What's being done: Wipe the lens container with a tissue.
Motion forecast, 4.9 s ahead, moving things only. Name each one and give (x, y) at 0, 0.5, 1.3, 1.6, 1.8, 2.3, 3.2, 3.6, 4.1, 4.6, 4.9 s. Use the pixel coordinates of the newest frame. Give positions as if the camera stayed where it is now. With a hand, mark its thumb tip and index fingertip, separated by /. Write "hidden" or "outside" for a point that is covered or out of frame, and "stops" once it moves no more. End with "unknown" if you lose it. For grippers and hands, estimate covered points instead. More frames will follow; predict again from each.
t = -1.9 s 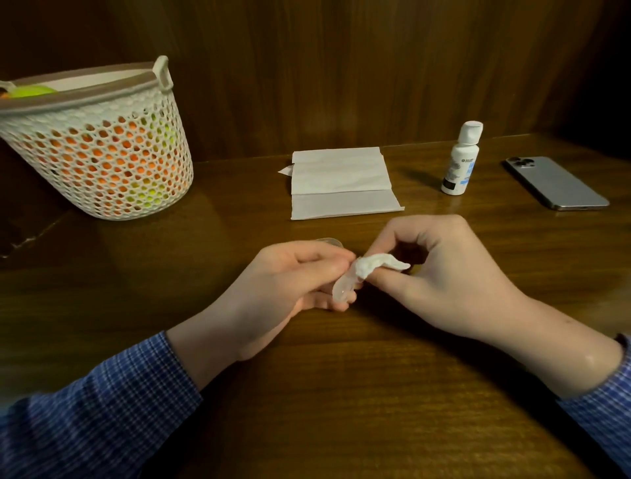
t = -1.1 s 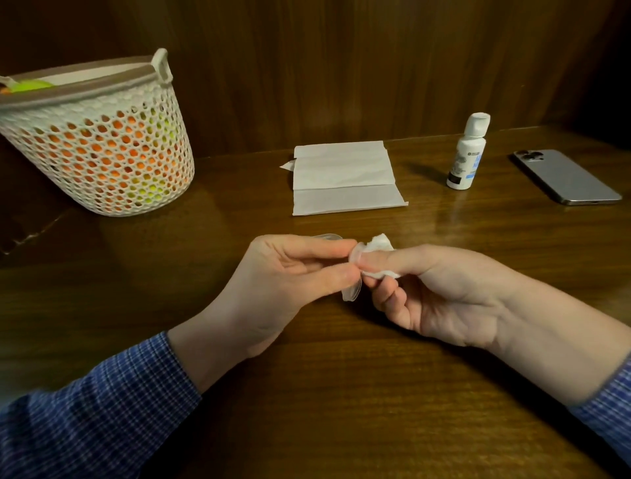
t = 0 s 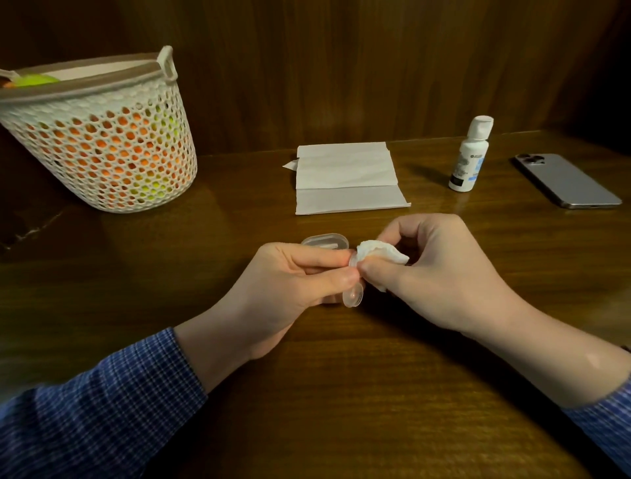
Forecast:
crumpled white tissue: (381, 254) (390, 237) (398, 227) (383, 241) (384, 245) (378, 244) (381, 234) (380, 240) (376, 252) (402, 222) (375, 256)
clear double-well lens container: (353, 279) (347, 267) (351, 269) (345, 261) (351, 264) (347, 265) (339, 244) (347, 255) (342, 249) (339, 253) (336, 274)
left hand: (346, 278)/(357, 262) (341, 261)/(360, 246) (349, 262)/(365, 249) (341, 257)/(349, 231) (341, 262)/(354, 238) (344, 256)/(363, 242) (337, 251)/(334, 223) (356, 269)/(344, 242) (347, 266)/(339, 233) (332, 251)/(343, 227) (345, 266)/(354, 246)
right hand: (353, 260)/(366, 263) (367, 240)/(363, 244) (365, 240)/(369, 236) (359, 251)/(354, 253) (357, 253)/(355, 255) (361, 253)/(360, 246) (363, 242)/(363, 238) (355, 247)/(358, 247) (348, 261)/(352, 262) (382, 224)/(375, 226) (360, 261)/(348, 230)

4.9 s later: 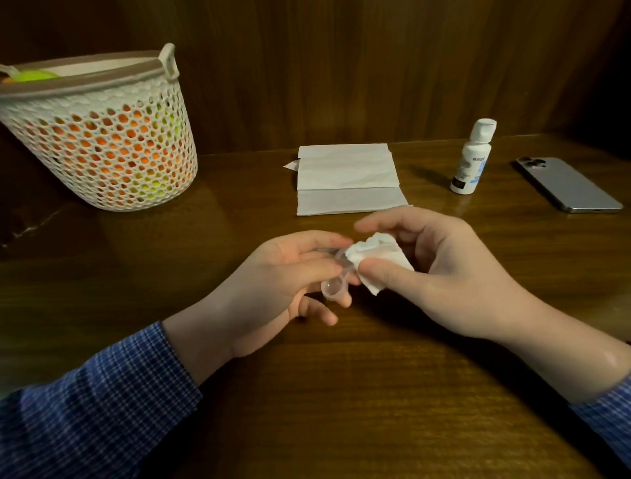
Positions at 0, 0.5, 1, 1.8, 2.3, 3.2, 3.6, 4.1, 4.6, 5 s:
crumpled white tissue: (379, 258) (374, 284) (426, 224) (416, 257) (416, 252) (395, 237) (395, 261) stops
clear double-well lens container: (339, 276) (344, 284) (337, 305) (319, 290) stops
round pink lens cap: (388, 269) (388, 269) (388, 269) (390, 268) (370, 263) (366, 259) (368, 270) (366, 273) (364, 263) (363, 269)
left hand: (348, 267)/(357, 248) (337, 288)/(346, 283) (342, 310)/(354, 297) (333, 271)/(344, 262) (362, 253)/(378, 273) (362, 255)/(383, 253) (358, 271)/(379, 275) (363, 255)/(378, 281) (368, 280)/(372, 239) (365, 286)/(370, 265)
right hand: (364, 263)/(352, 232) (356, 294)/(341, 273) (401, 226)/(396, 227) (374, 278)/(380, 259) (365, 279)/(364, 255) (369, 251)/(377, 230) (366, 265)/(359, 259) (363, 262)/(360, 264) (360, 259)/(363, 275) (361, 263)/(367, 274)

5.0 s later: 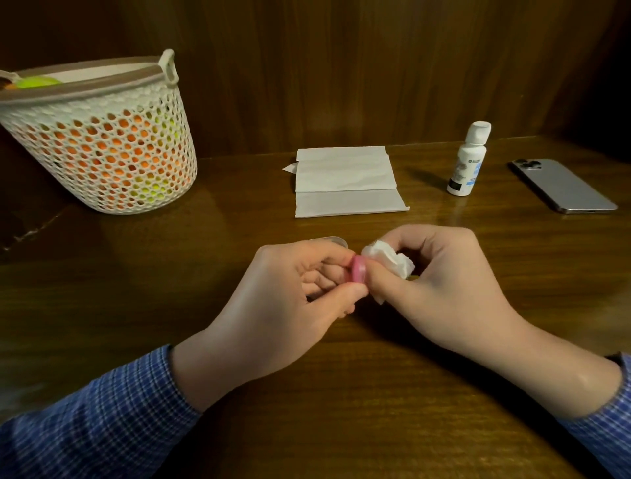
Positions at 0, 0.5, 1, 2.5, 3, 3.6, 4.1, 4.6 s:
crumpled white tissue: (388, 260) (382, 275) (391, 260) (418, 239) (405, 244) (416, 236) (391, 243) (397, 243)
round pink lens cap: (359, 270) (359, 293) (363, 266) (361, 261) (375, 266) (396, 273) hidden hidden
round pink lens cap: (362, 269) (362, 269) (362, 269) (362, 269) (362, 269) (362, 269) (354, 255) (345, 257)
left hand: (360, 287)/(365, 266) (360, 279)/(361, 313) (361, 286)/(368, 253) (369, 273)/(376, 257) (379, 282)/(384, 250) (328, 258)/(334, 240) (325, 249)/(333, 240) (349, 242)/(370, 275)
right hand: (357, 264)/(363, 275) (357, 282)/(344, 272) (353, 261)/(362, 284) (389, 238)/(384, 239) (362, 272)/(366, 276) (373, 250)/(383, 250) (342, 260)/(354, 259) (355, 259)/(350, 240)

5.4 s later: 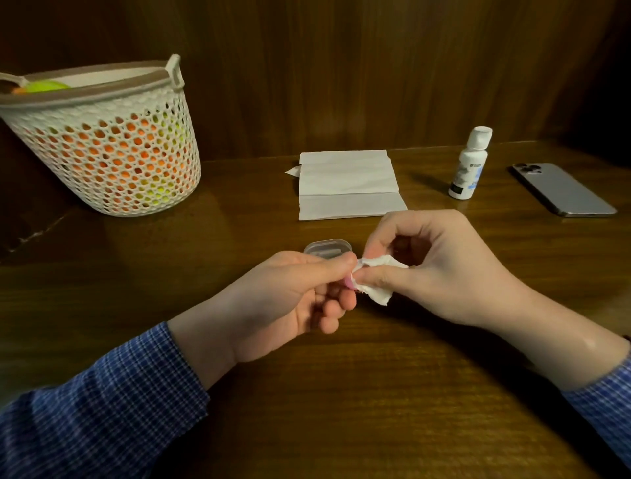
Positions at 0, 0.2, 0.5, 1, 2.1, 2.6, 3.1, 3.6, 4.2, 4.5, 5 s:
crumpled white tissue: (379, 277) (379, 277) (375, 259) (382, 257) (387, 269) (381, 259) (386, 279) (385, 269) (400, 230) (415, 225) (404, 246)
round pink lens cap: (350, 278) (351, 284) (357, 249) (359, 252) (359, 272) (359, 253) (356, 285) (360, 272) (349, 243) (333, 241) (325, 248)
left hand: (360, 266)/(367, 292) (360, 269)/(366, 295) (354, 263)/(372, 242) (343, 241)/(368, 233) (360, 258)/(377, 281) (359, 271)/(372, 236) (368, 254)/(382, 312) (357, 267)/(375, 284) (345, 254)/(364, 241) (331, 252)/(342, 243) (329, 261)/(328, 240)
right hand: (352, 276)/(360, 264) (357, 282)/(362, 266) (361, 256)/(353, 259) (359, 251)/(353, 260) (358, 270)/(353, 266) (362, 254)/(341, 261) (360, 282)/(351, 270) (363, 274)/(362, 266) (382, 233)/(386, 235) (406, 220)/(414, 202) (391, 237)/(396, 229)

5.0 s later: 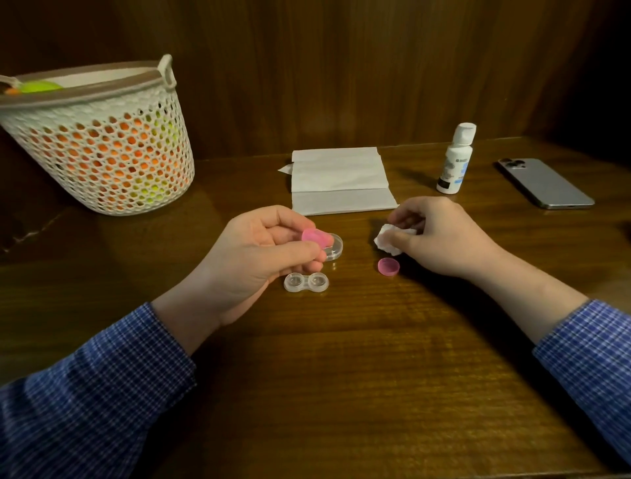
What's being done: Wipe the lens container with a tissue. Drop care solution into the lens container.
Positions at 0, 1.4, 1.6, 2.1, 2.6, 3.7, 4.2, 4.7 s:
round pink lens cap: (314, 239) (363, 256) (363, 270) stops
small white care solution bottle: (456, 160) (456, 160) (456, 160) (456, 160) (454, 153) (370, 275) (367, 276) (352, 267)
left hand: (318, 252)/(319, 232) (325, 276)/(323, 226) (322, 290)/(326, 242) (357, 261)/(363, 231) (332, 234)/(337, 211) (329, 225)/(361, 217) (340, 219)/(368, 226) (312, 199)/(351, 205)
right hand: (380, 231)/(385, 223) (355, 268)/(355, 230) (356, 282)/(344, 238) (461, 165)/(491, 152) (432, 162)/(455, 146) (339, 208)/(314, 263) (339, 211)/(330, 262) (341, 284)/(311, 258)

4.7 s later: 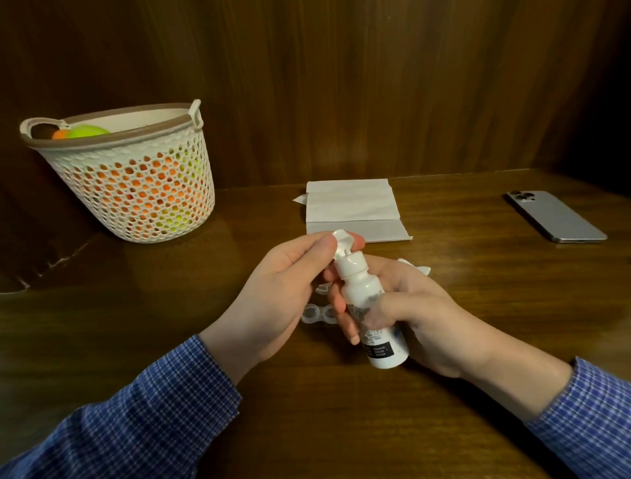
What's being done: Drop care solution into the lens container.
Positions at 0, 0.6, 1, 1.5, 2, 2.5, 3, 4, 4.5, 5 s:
clear double-well lens container: (319, 314) (319, 314) (319, 314) (320, 326) (314, 347) stops
small white care solution bottle: (369, 307) (361, 251) (383, 242) (373, 258) (349, 284) (336, 295) (324, 304) (331, 303) (335, 297) (338, 295)
left hand: (329, 237)/(366, 243) (312, 222)/(335, 220) (297, 264)/(310, 253) (317, 336)/(327, 321) (306, 361)/(318, 344) (307, 363)/(315, 345) (306, 363)/(313, 345) (308, 359)/(315, 344) stops
right hand: (357, 320)/(329, 294) (376, 241)/(346, 240) (397, 224)/(355, 241) (380, 234)/(360, 244) (350, 261)/(338, 269) (330, 278)/(324, 277) (323, 288)/(313, 287) (325, 286)/(317, 289) (329, 280)/(322, 284) (330, 278)/(327, 279)

